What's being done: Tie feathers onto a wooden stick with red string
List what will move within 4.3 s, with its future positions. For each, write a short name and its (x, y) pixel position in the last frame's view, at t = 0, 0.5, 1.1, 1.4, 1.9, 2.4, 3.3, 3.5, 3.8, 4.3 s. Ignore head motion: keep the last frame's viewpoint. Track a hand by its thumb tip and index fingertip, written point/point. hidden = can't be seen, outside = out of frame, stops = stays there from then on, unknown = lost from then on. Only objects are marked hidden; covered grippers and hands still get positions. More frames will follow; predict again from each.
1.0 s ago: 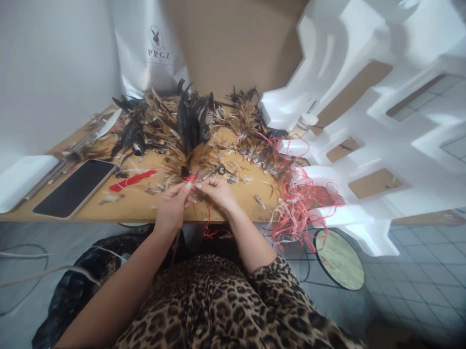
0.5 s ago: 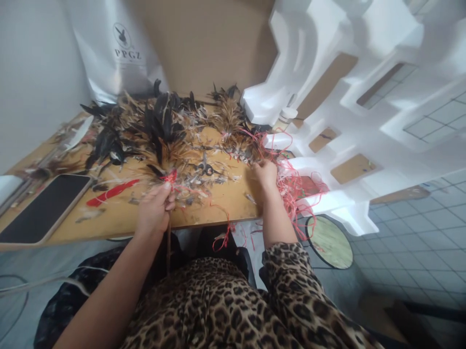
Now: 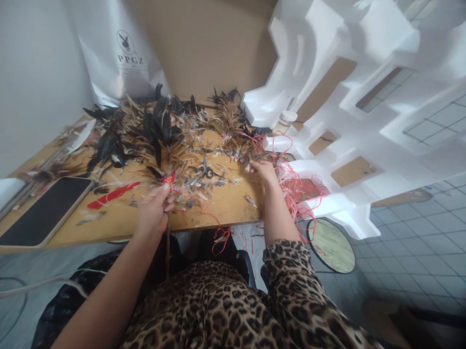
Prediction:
wooden stick with black and brown feathers: (167, 167) (173, 167) (172, 169) (168, 170) (163, 173) (168, 177) (160, 206) (117, 189) (152, 177) (155, 188)
small tuft of brown feathers: (250, 157) (190, 166) (182, 165) (181, 165) hidden hidden hidden hidden hidden hidden
length of red string: (211, 215) (213, 216) (208, 217) (205, 216) (204, 234) (193, 225) (231, 194) (239, 198) (209, 204) (194, 236)
left hand: (173, 186)/(169, 192) (181, 185)/(181, 186) (178, 187)/(180, 185) (177, 188)/(177, 186) (167, 190)/(166, 184) (166, 195)/(165, 186) (139, 222)/(144, 216) (116, 214)/(116, 216) (154, 201)/(151, 204) (160, 206)/(160, 209)
right hand: (249, 162)/(251, 169) (192, 178)/(196, 181) (176, 181)/(179, 184) (174, 183)/(182, 180) (170, 198)/(169, 205) (168, 188)/(170, 195) (209, 168)/(210, 171) (227, 189)/(226, 193) (198, 194)/(193, 188) (178, 198)/(174, 208)

